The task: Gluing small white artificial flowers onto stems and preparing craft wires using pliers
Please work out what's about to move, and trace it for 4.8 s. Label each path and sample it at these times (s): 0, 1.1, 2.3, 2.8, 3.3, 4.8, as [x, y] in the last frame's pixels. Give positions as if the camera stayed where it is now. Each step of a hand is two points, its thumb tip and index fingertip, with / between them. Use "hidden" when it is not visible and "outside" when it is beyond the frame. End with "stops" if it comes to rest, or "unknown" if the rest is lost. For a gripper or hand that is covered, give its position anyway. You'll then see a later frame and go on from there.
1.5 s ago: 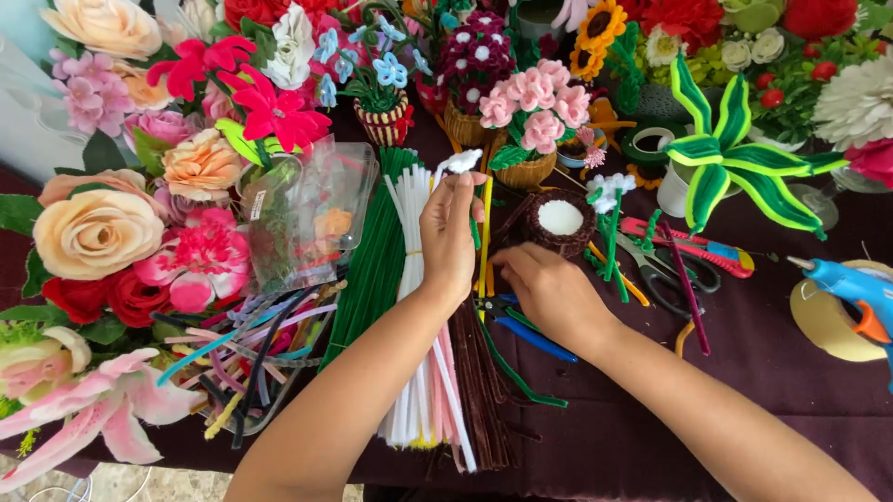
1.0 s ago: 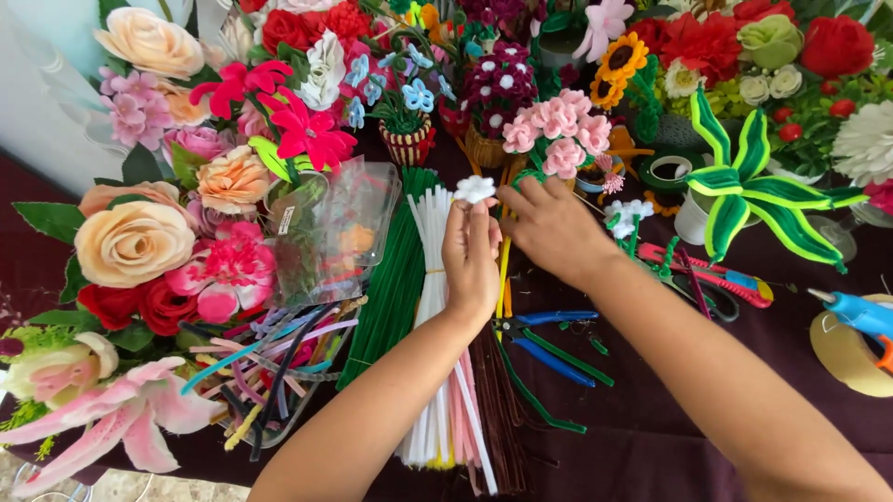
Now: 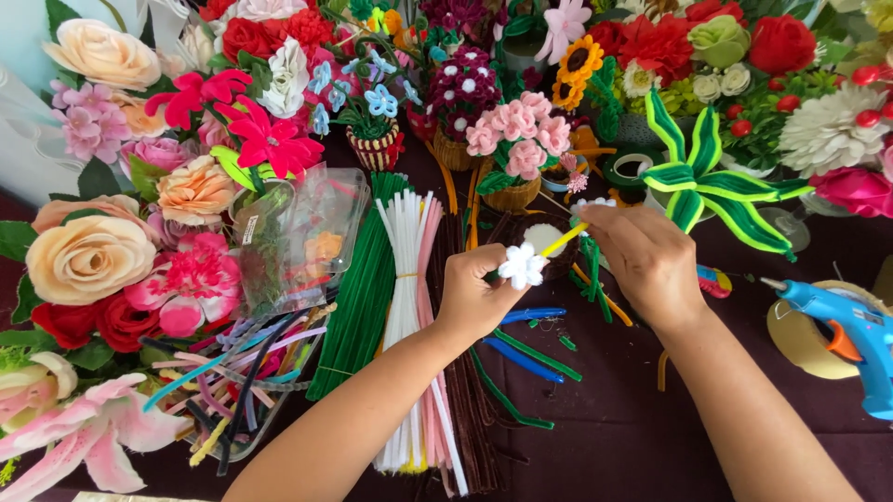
small white pipe-cleaner flower with green stem: [522, 266] [517, 259] [538, 256] [539, 256] [528, 245] [526, 242]
left hand: [536, 265]/[513, 290] [547, 267]/[540, 293] [525, 266]/[532, 271] [531, 267]/[533, 276] [525, 260]/[533, 272] [546, 252]/[548, 271]
right hand: [591, 217]/[580, 212] [598, 223]/[582, 226] [585, 224]/[580, 225] [583, 231]/[581, 231] [587, 218]/[584, 217] [568, 236]/[561, 235]

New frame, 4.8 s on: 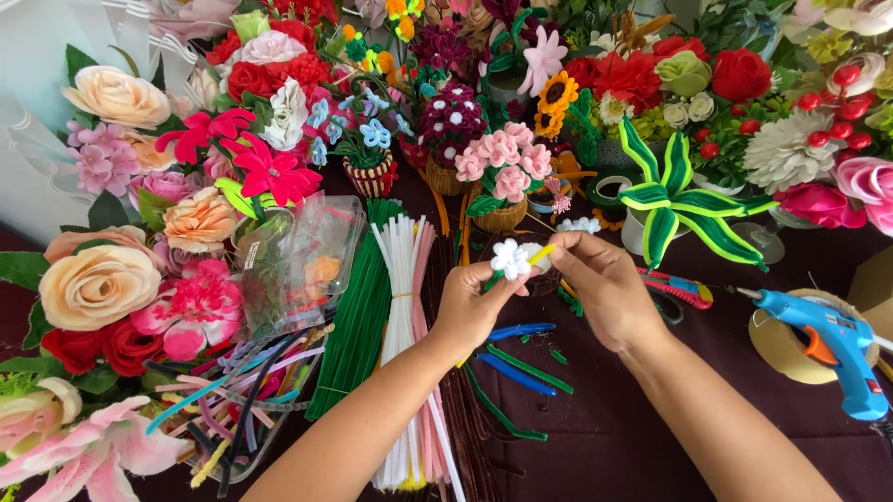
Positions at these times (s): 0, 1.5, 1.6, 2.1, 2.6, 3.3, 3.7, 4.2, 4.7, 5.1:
small white pipe-cleaner flower with green stem: [511, 259] [514, 262] [516, 262] [512, 263] [469, 234] [442, 229] [457, 233] [473, 240] stops
long yellow pipe cleaner: [534, 259] [535, 264] [535, 262] [533, 263] [476, 285] [465, 283] [470, 286] [477, 294] stops
blue-handled pliers: [509, 349] [509, 349] [509, 349] [509, 349] [509, 349] [521, 310] [529, 268] [524, 269] [525, 270] [532, 263]
left hand: [530, 268]/[531, 286] [532, 272]/[531, 289] [534, 269]/[535, 287] [532, 275]/[526, 298] [495, 242]/[504, 252] [474, 234]/[481, 240] [480, 239]/[487, 260] [494, 244]/[502, 262] stops
right hand: [550, 253]/[543, 253] [555, 253]/[554, 253] [547, 251]/[541, 252] [551, 250]/[543, 240] [522, 313]/[525, 291] [528, 336]/[529, 309] [524, 293]/[525, 258] [516, 291]/[521, 259] [519, 288]/[523, 265] [524, 282]/[534, 250]

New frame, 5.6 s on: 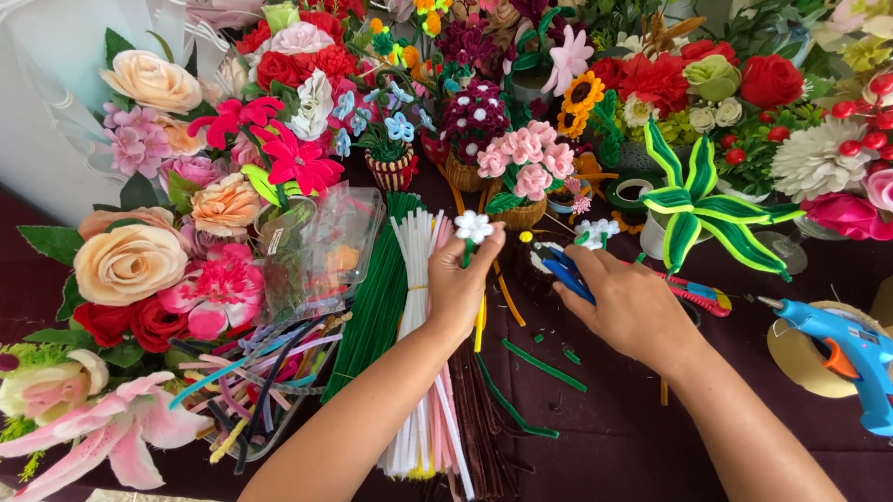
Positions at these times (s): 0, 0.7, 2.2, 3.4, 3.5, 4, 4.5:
small white pipe-cleaner flower with green stem: [473, 227] [464, 223] [510, 232] [546, 272] [550, 280] [565, 293] [576, 299]
long yellow pipe cleaner: [481, 310] [473, 324] hidden hidden hidden [475, 271] [475, 271]
tiny yellow pipe-cleaner bud: [526, 237] [501, 238] [553, 263] stops
blue-handled pliers: [562, 271] [521, 338] [540, 346] stops
blue hot glue gun: [844, 332] [844, 332] [844, 332] [844, 332] [854, 341] [875, 328] [684, 297]
left hand: [503, 234]/[504, 236] [498, 234]/[500, 232] [524, 245]/[534, 240] [550, 288]/[552, 277] [552, 293]/[558, 283] [557, 304]/[561, 308] [563, 311]/[573, 316]
right hand: [560, 286]/[566, 252] [521, 365]/[538, 319] [558, 265]/[561, 248] [878, 392]/outside [863, 382]/outside [888, 382]/[868, 383] [715, 337]/[697, 345]

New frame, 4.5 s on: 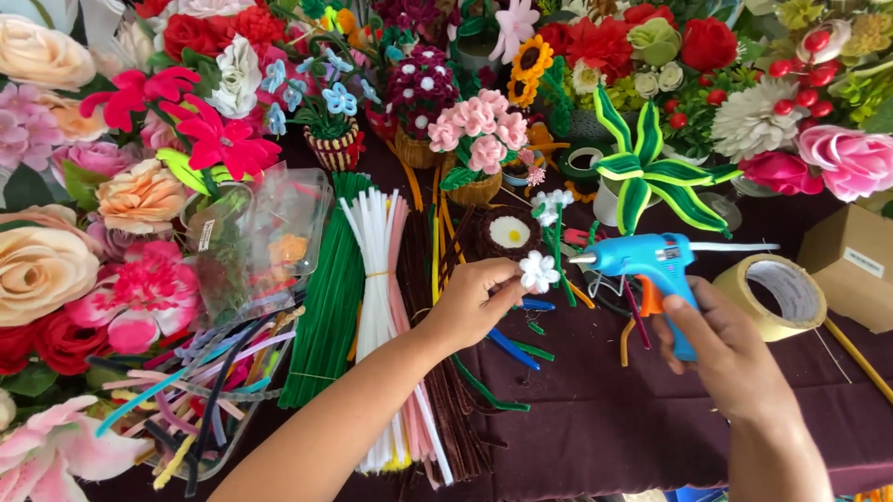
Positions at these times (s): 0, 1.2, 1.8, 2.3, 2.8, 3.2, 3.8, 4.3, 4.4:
small white pipe-cleaner flower with green stem: [539, 272] [515, 247] stops
blue hot glue gun: [649, 262] [604, 258] [593, 255] [592, 252] [590, 252] [589, 249] [581, 254] [589, 252] [593, 251]
left hand: [526, 285]/[537, 289] [506, 260]/[515, 253] stops
right hand: [671, 298]/[654, 307] [611, 278]/[615, 239] [601, 280]/[607, 240] [602, 277]/[603, 248] [601, 280]/[601, 249] [599, 277]/[599, 240] [592, 282]/[587, 263] [603, 277]/[608, 284] [605, 272]/[612, 296]

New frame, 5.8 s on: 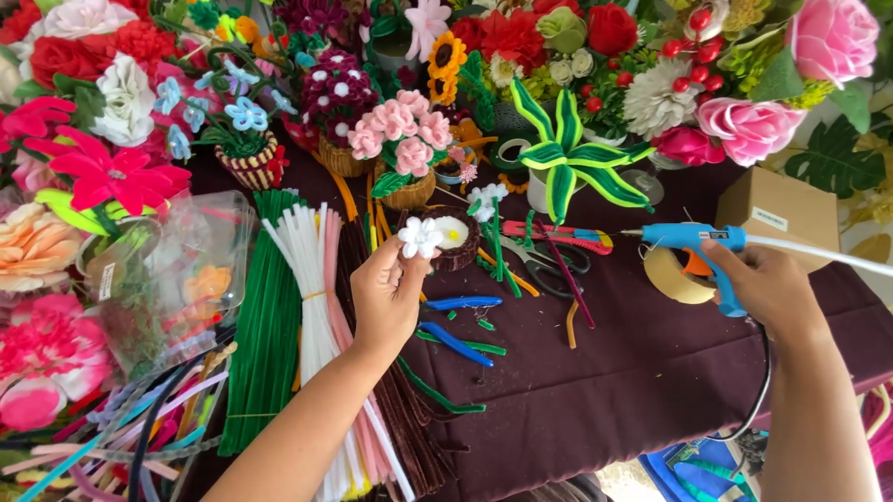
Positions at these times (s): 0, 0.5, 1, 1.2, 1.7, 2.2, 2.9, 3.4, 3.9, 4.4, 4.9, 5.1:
small white pipe-cleaner flower with green stem: [420, 237] [410, 230] [402, 227] [408, 229] [414, 230] [432, 236] [426, 234] [423, 233] [424, 234] [420, 232] [412, 230] [410, 229]
tiny yellow pipe-cleaner bud: [453, 234] [453, 234] [454, 233] [451, 233] [448, 234] [435, 231] [420, 233] [417, 232] [419, 233] [419, 231] [414, 227] [410, 226]
blue hot glue gun: [705, 243] [683, 244] stops
left hand: [425, 254]/[429, 240] [413, 247]/[411, 224] [404, 239]/[401, 223] [409, 243]/[406, 224] [414, 243]/[412, 227] [424, 249]/[428, 232] [420, 243]/[424, 228] [422, 244]/[425, 230] [420, 245]/[423, 229] [416, 242]/[419, 229] [411, 238]/[412, 237] [409, 236]/[410, 238]
right hand: [706, 242]/[720, 288] [691, 219]/[706, 224] [465, 229]/[462, 225] [463, 225]/[458, 227] [458, 232]/[455, 231] [447, 221]/[435, 219] [461, 223]/[440, 234] [457, 221]/[432, 238] [457, 218]/[434, 233] [459, 218]/[431, 233] [467, 215]/[426, 222] [455, 226]/[421, 237]

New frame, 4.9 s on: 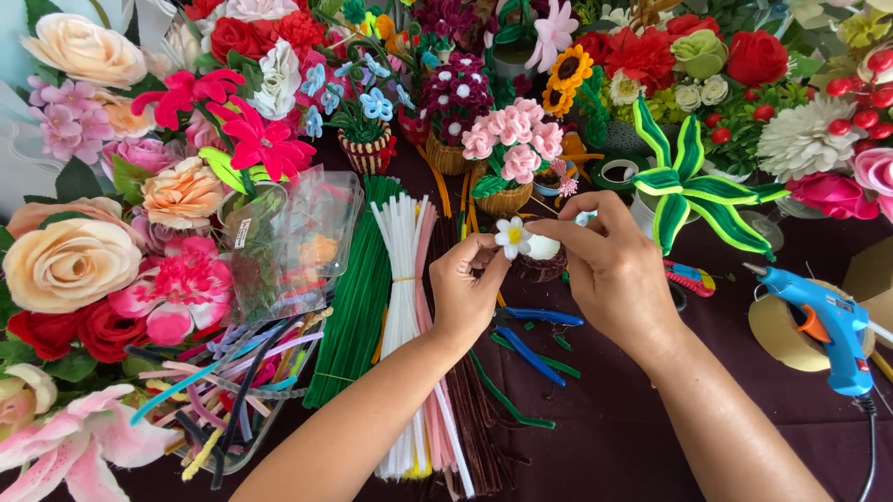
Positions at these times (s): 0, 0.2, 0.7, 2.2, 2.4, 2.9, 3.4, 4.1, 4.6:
right hand: [576, 232]/[534, 232] [561, 241]/[525, 246] [562, 242]/[525, 244] [525, 242]/[529, 238] [533, 243]/[529, 239] [534, 243]/[536, 250] [538, 237]/[537, 240] [540, 241]/[535, 248] [511, 250]/[518, 240]

